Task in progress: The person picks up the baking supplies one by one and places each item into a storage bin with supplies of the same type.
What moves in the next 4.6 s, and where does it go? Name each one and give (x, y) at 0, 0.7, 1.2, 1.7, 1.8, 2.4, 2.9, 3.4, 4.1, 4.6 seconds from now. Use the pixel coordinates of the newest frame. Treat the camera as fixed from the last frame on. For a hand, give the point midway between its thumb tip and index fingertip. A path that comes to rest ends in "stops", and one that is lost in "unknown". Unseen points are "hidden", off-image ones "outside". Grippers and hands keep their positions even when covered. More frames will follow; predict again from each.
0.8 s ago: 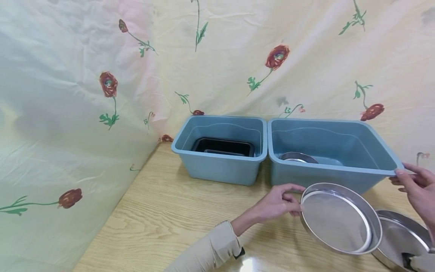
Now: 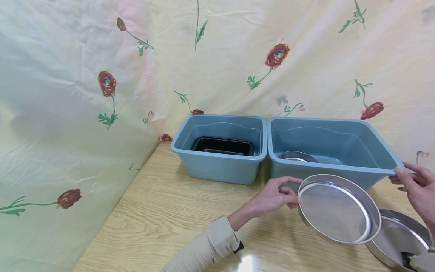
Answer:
round metal sieve: (339, 209) (342, 204) (341, 197) (341, 191) (340, 190) (342, 182) (341, 174) (336, 166) (330, 159) (327, 155)
left hand: (310, 192) (312, 185) (312, 181) (311, 175) (310, 173) (312, 166) (312, 160) (309, 155) (305, 150) (304, 148)

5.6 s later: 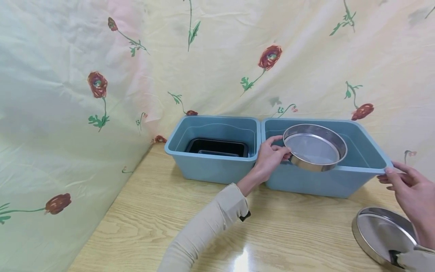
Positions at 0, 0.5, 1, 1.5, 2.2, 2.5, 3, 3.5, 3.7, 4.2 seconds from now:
round metal sieve: (315, 147) (313, 143) (312, 141) (311, 141) (294, 151) (291, 154) stops
left hand: (295, 141) (295, 139) (295, 138) (294, 137) (295, 142) (296, 140) (311, 155) (316, 166) (319, 172) (324, 184)

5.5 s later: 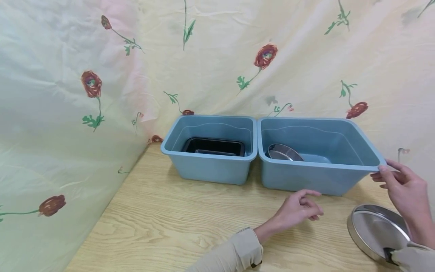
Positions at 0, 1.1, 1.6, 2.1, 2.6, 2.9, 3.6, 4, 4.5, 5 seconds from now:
left hand: (329, 202) (344, 213) (353, 219) (359, 221) (361, 221) (362, 221) (362, 222) (364, 223) stops

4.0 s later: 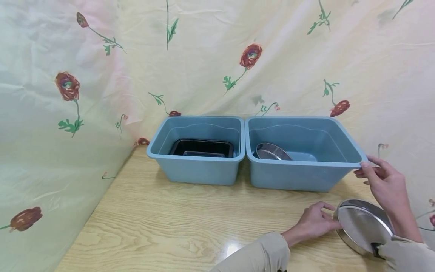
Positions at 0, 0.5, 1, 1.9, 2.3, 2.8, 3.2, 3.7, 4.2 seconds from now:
round metal sieve: (366, 227) (366, 227) (366, 227) (367, 229) (366, 229) (366, 229) (363, 226) (359, 223) (356, 221)
left hand: (348, 218) (347, 219) (349, 220) (351, 220) (350, 219) (349, 220) (345, 217) (338, 212) (335, 210)

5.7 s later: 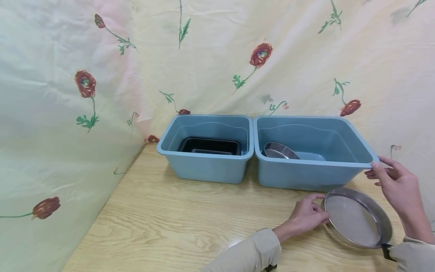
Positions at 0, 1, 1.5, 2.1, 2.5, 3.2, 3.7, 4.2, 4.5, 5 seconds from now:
round metal sieve: (358, 218) (351, 215) (350, 214) (352, 215) (353, 213) (352, 210) (354, 206) (357, 200) (355, 193) (349, 181)
left hand: (335, 206) (328, 203) (327, 202) (327, 203) (327, 201) (325, 198) (325, 194) (326, 188) (324, 183) (320, 173)

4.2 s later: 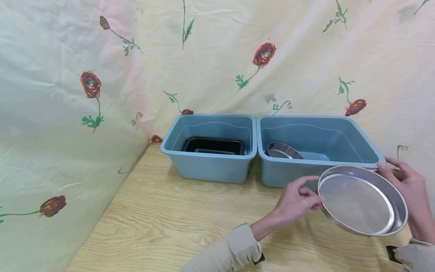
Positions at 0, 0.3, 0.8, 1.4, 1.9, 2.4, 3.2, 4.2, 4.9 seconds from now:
round metal sieve: (362, 201) (361, 194) (354, 182) (344, 165) (330, 155) (323, 147) (314, 139) (307, 135) (297, 148)
left hand: (330, 189) (328, 183) (324, 174) (316, 160) (306, 151) (302, 145) (296, 137) (292, 131) (287, 132)

